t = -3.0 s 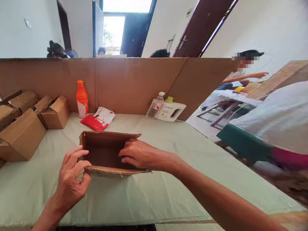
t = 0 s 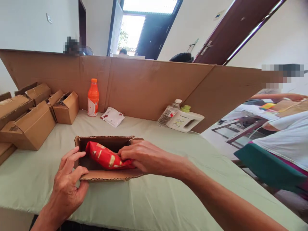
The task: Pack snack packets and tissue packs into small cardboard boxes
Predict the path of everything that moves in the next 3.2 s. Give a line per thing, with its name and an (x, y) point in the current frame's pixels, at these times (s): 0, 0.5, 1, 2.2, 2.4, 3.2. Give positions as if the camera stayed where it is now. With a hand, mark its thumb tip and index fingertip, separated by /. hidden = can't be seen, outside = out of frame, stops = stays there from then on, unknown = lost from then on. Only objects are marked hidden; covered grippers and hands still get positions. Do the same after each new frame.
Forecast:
small cardboard box: (109, 159) (114, 165) (114, 165) (112, 158) stops
red snack packet: (107, 157) (98, 160) hidden (105, 161) stops
right hand: (133, 157)/(128, 167) (113, 167)/(108, 161) unknown

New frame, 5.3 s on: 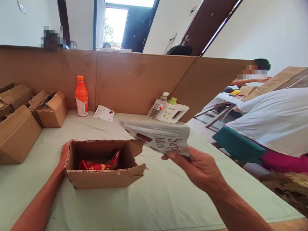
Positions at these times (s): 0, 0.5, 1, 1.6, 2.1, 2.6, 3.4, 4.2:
large white printed packet: (158, 138) (124, 147) (133, 139) (118, 151) (111, 147) (101, 156) (106, 162) (98, 164)
right hand: (166, 152)/(164, 156) (142, 150)/(130, 145) (138, 150)/(135, 156) (137, 156)/(138, 164) (124, 148)/(115, 149) (114, 153)/(110, 158) (116, 160)/(112, 166) (114, 169)/(112, 171)

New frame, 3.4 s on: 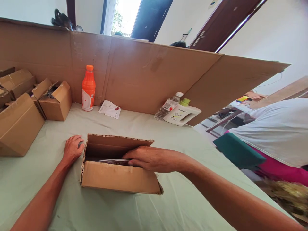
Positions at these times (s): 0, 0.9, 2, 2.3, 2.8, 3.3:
large white printed packet: (115, 162) (103, 162) (110, 163) stops
left hand: (86, 143)/(84, 140) (85, 142)/(83, 139) (77, 144)/(80, 141) stops
right hand: (128, 162)/(122, 167) (123, 170)/(120, 171) (130, 122)/(128, 118) (115, 120)/(115, 114) (113, 118)/(114, 115) (111, 118)/(112, 114)

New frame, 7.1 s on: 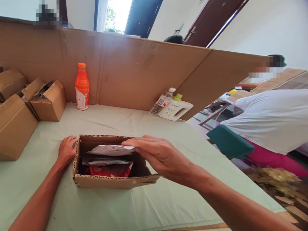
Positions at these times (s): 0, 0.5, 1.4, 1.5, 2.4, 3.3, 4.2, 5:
small cardboard box: (112, 164) (112, 164) (112, 164) (112, 164) (109, 162) (110, 164) (79, 164) (29, 141)
small white printed packet: (112, 150) (99, 156) (105, 154) (105, 154) hidden hidden hidden hidden
left hand: (77, 144)/(79, 145) (80, 143)/(81, 142) (76, 135)/(75, 136) (72, 138)/(73, 135) (86, 172)/(78, 154) (85, 166)/(90, 162) (62, 203)/(58, 184) (30, 157)/(14, 145)
right hand: (136, 147)/(120, 147) (120, 158)/(114, 165) (169, 154)/(156, 147) (174, 163)/(160, 142) (138, 170)/(143, 144) (138, 178)/(130, 159) (104, 152)/(101, 139) (51, 151)/(53, 141)

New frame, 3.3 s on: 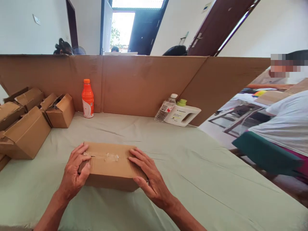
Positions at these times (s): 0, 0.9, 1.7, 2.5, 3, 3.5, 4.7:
small cardboard box: (111, 165) (83, 165) (45, 142) stops
left hand: (87, 163)/(91, 160) (68, 192)/(65, 174) (45, 155)/(35, 144) (55, 180)/(51, 169) (66, 179)/(67, 170) stops
right hand: (134, 176)/(127, 159) (105, 154)/(103, 142) (61, 153)/(63, 144) (58, 191)/(55, 174) outside outside/(58, 227) (65, 230)/(61, 228)

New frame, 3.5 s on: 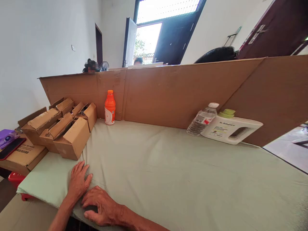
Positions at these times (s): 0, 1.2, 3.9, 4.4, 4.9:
small cardboard box: (73, 139) (73, 139) (65, 138) (69, 139) (69, 139)
small white printed packet: hidden hidden (64, 133) (71, 127) (77, 122)
left hand: (88, 174)/(89, 166) (89, 174)/(90, 167) (98, 148)/(98, 147) (99, 149)/(99, 147) (97, 147)/(97, 145)
right hand: (83, 218)/(80, 211) (86, 215)/(83, 213) (71, 133)/(79, 138) (78, 133)/(79, 135) (85, 109)/(83, 111)

